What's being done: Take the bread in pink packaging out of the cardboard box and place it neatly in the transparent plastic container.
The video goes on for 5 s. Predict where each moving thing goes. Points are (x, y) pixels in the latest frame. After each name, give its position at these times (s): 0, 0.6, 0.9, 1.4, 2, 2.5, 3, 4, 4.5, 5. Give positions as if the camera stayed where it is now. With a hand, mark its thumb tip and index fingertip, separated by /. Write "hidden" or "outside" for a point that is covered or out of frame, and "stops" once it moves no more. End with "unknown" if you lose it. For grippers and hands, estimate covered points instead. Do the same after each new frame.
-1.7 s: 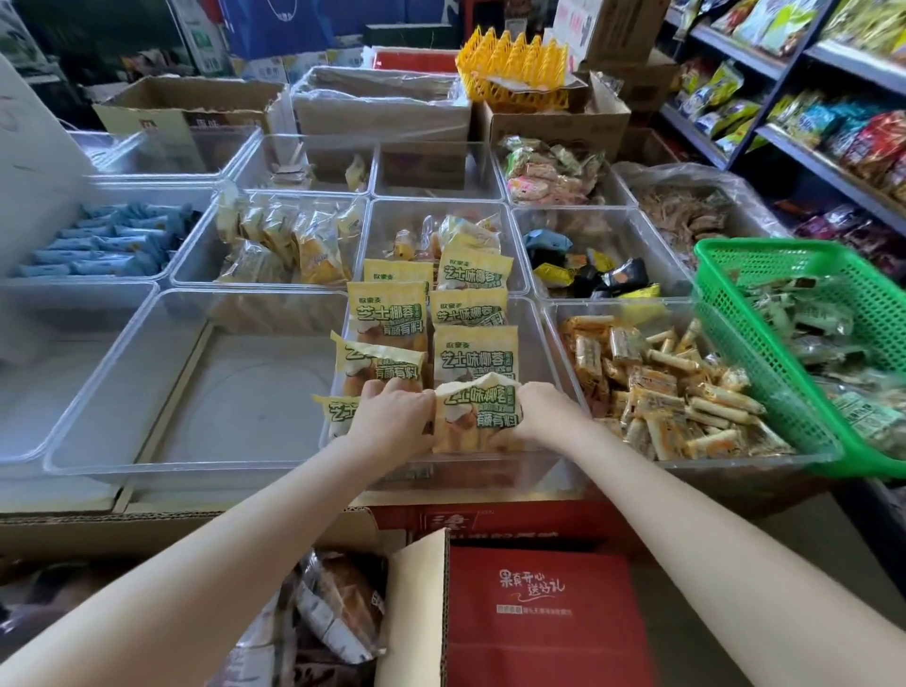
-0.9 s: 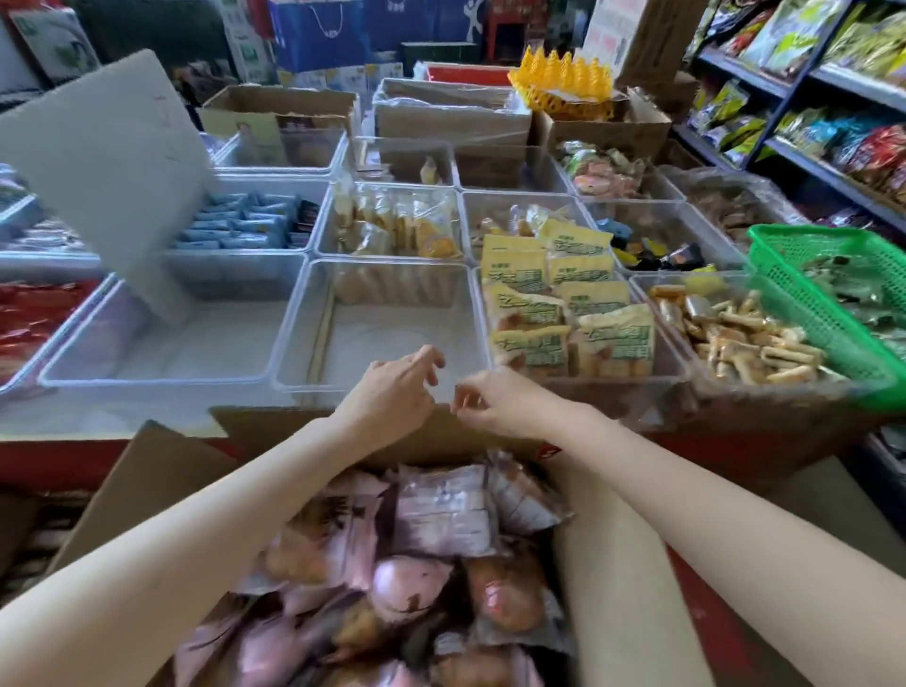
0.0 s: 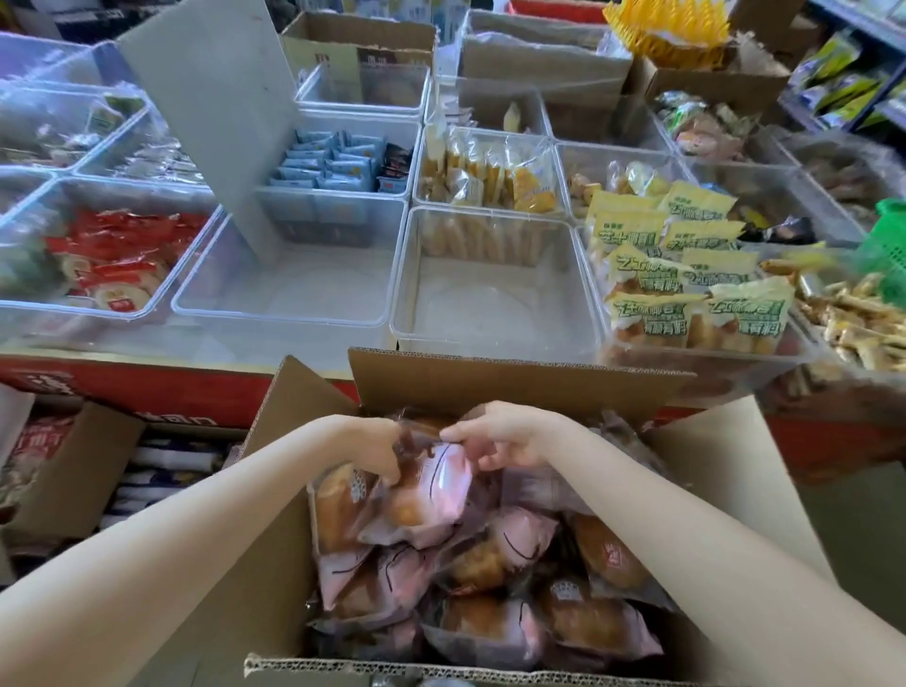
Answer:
pink packaged bread: (422, 492) (459, 235) (461, 247) (446, 259) (448, 264) (450, 253) stops
pink packaged bread: (542, 489) (542, 489) (542, 489) (542, 489) (542, 489) (542, 489) (546, 481) (430, 224) (459, 228) (460, 299)
left hand: (392, 479)/(408, 458) (420, 220)/(400, 195) (395, 233)/(401, 224) (401, 264)/(415, 265) (410, 264)/(422, 266) (457, 379)/(457, 391) (493, 435)/(507, 419) (421, 197)/(424, 195) (460, 190)/(448, 167) (409, 262)/(414, 257)
right hand: (440, 444)/(445, 443) (471, 191)/(468, 187) (490, 236)/(484, 232) (467, 250)/(476, 233) (478, 241)/(493, 235) (480, 365)/(482, 374) (546, 473)/(533, 428) (460, 198)/(470, 194) (457, 225)/(470, 202) (467, 294)/(474, 285)

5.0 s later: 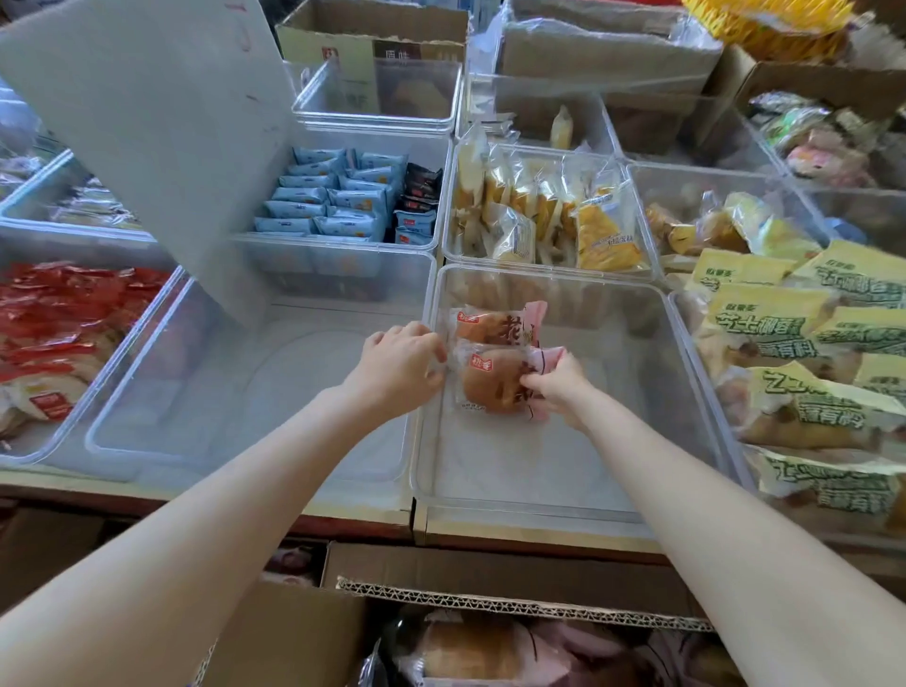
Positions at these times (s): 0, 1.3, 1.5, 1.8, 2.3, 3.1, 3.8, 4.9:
pink packaged bread: (478, 649) (478, 660) outside outside outside (524, 382) (495, 424) (505, 452)
left hand: (440, 360)/(445, 346) outside/(464, 621) outside/(463, 646) outside outside/(521, 627) (477, 353)/(485, 327) (462, 428)/(472, 390) outside
right hand: (517, 385)/(526, 373) outside/(513, 649) outside outside (602, 671)/(582, 651) (599, 373)/(591, 370) (532, 428)/(528, 327) outside

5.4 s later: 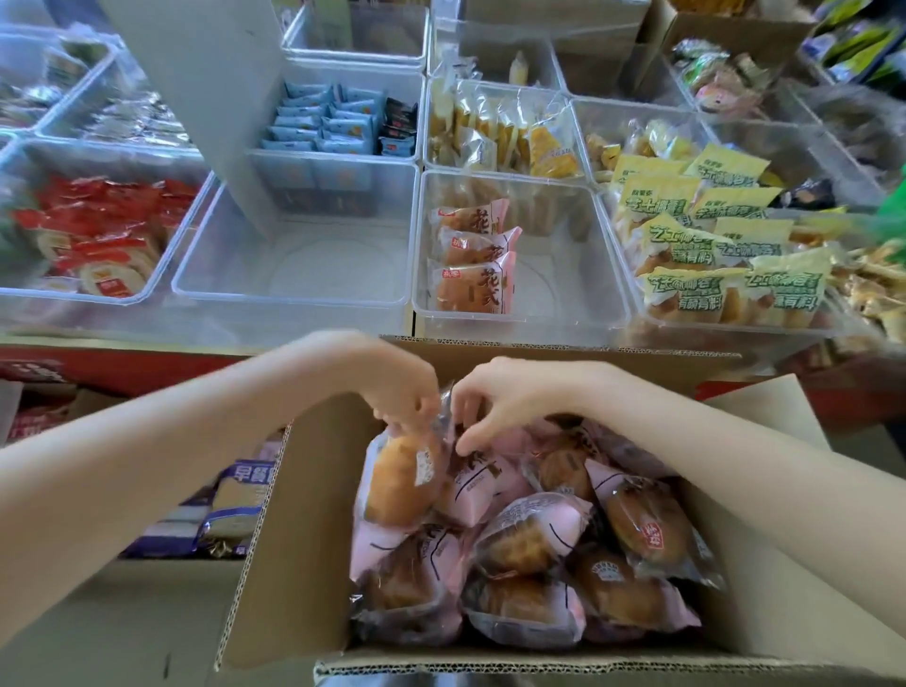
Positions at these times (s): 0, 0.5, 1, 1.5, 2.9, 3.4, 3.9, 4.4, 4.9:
pink packaged bread: (401, 482) (491, 243) (485, 261) (470, 321) (479, 309) stops
pink packaged bread: (528, 535) (528, 535) (528, 535) hidden (539, 455) (562, 160) (563, 195) (536, 227) (522, 228)
left hand: (430, 436)/(406, 433) (456, 197)/(456, 215) (454, 255)/(437, 188) (433, 301)/(453, 298) (523, 481)/(521, 423) (551, 184)/(544, 108) (492, 245)/(498, 227) (462, 266)/(457, 255) (507, 271)/(508, 245)
right hand: (451, 448)/(461, 430) (547, 199)/(537, 213) (511, 252)/(517, 214) (498, 295)/(490, 296) (561, 385)/(561, 387) (600, 140)/(595, 112) (617, 154)/(596, 158) (566, 194)/(554, 199) (554, 207)/(539, 197)

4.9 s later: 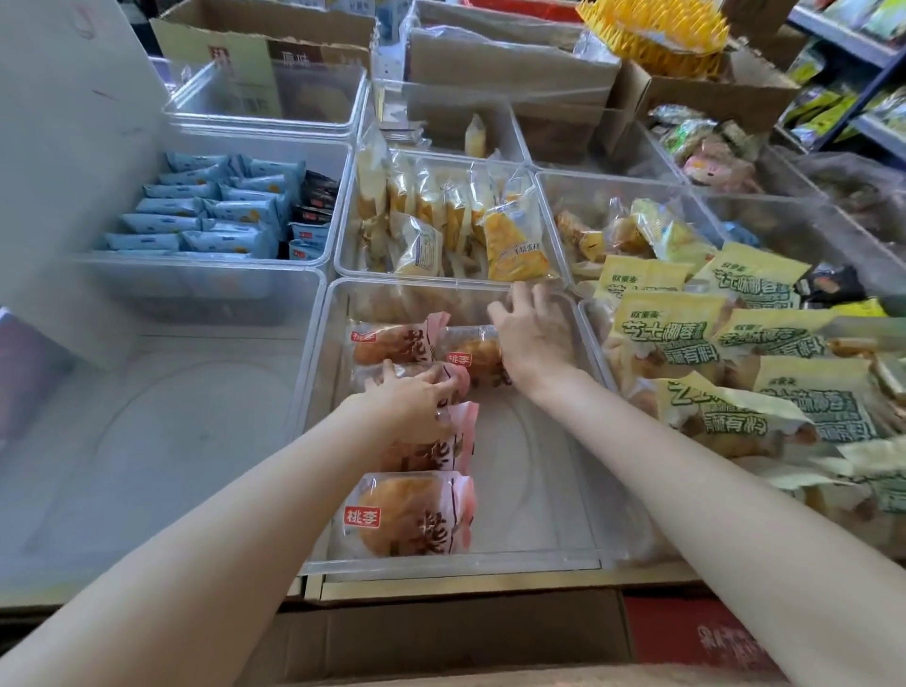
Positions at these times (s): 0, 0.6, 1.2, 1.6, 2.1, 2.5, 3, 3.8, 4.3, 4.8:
pink packaged bread: (478, 354) (499, 359) stops
pink packaged bread: outside outside outside outside (506, 601) (554, 304) (502, 367) (502, 412) (512, 415) (512, 415)
left hand: (457, 421)/(460, 373) (469, 406)/(470, 381) outside outside outside/(495, 616) (466, 300)/(460, 249) (419, 441)/(422, 388) (420, 428)/(425, 389) outside outside
right hand: (521, 329)/(501, 311) (560, 409)/(509, 424) outside outside (640, 686)/(567, 451) (585, 343)/(575, 250) (497, 354)/(474, 329) (538, 389)/(522, 359) outside outside

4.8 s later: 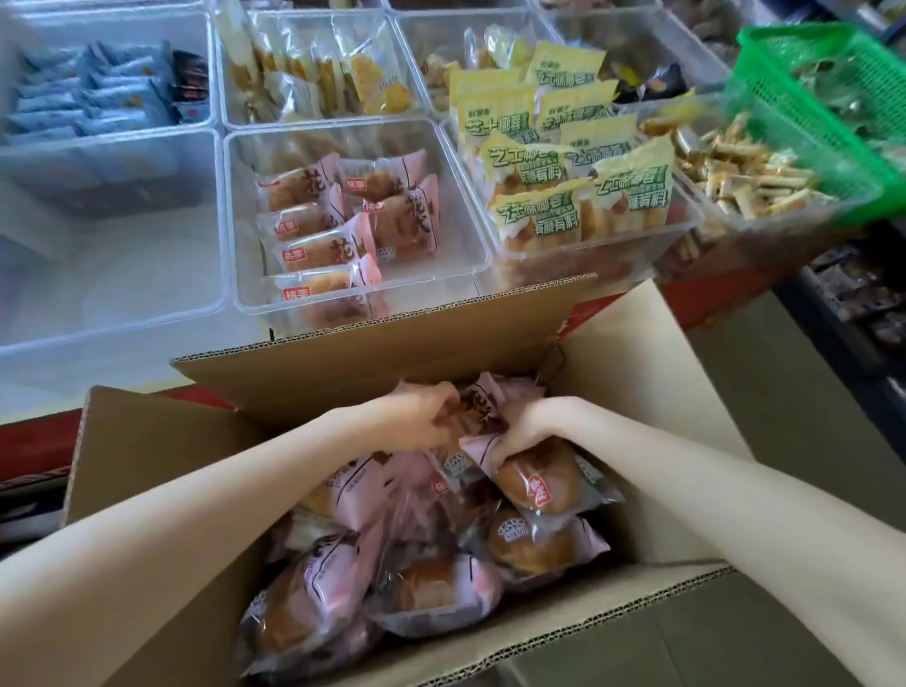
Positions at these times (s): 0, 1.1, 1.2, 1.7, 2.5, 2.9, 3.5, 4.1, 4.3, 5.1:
pink packaged bread: (539, 477) (362, 114) (365, 128) (398, 232) (405, 241) stops
pink packaged bread: (464, 432) (464, 432) (464, 432) (464, 432) (464, 432) (458, 445) (446, 354) (405, 251) (381, 258) (412, 274)
left hand: (452, 433)/(457, 398) (375, 128)/(349, 83) (377, 145)/(361, 96) (326, 270)/(320, 277) (381, 290)/(400, 304) (397, 423)/(422, 416) (373, 240)/(395, 262) (334, 277)/(340, 257) (316, 283)/(322, 265) (332, 286)/(365, 258)
right hand: (478, 470)/(495, 417) (393, 140)/(353, 35) (392, 157)/(367, 78) (412, 225)/(407, 210) (425, 282)/(429, 297) (492, 444)/(449, 398) (477, 378)/(471, 317) (403, 230)/(391, 221) (392, 256)/(369, 229) (398, 277)/(404, 272)

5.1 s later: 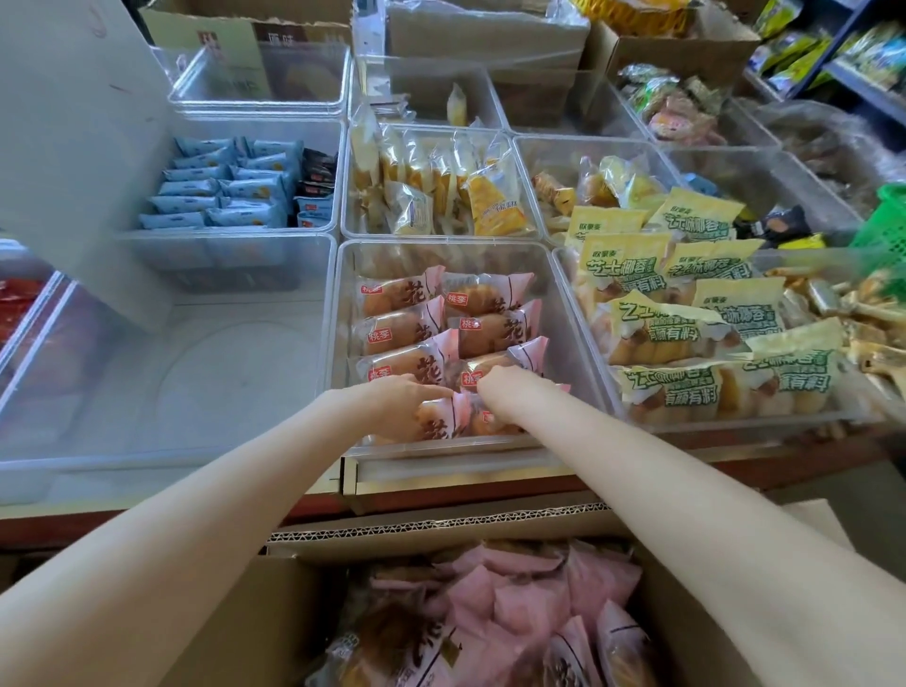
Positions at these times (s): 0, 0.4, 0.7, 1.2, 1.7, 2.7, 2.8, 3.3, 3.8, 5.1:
pink packaged bread: (396, 646) (396, 646) (396, 646) (423, 662) (473, 665) (413, 247) (406, 251) (396, 233) (396, 276) (393, 317)
left hand: (422, 420)/(460, 389) (446, 379)/(466, 368) (436, 631)/(457, 618) outside/(394, 630) (387, 671)/(444, 574) (379, 350)/(402, 320) (381, 347)/(391, 330) (410, 347)/(447, 312) (420, 344)/(422, 322) outside
right hand: (492, 414)/(496, 404) (489, 388)/(488, 388) (474, 651)/(492, 643) outside/(433, 628) outside (444, 245)/(404, 201) (434, 260)/(400, 210) (413, 251)/(387, 185) (416, 290)/(388, 227) outside

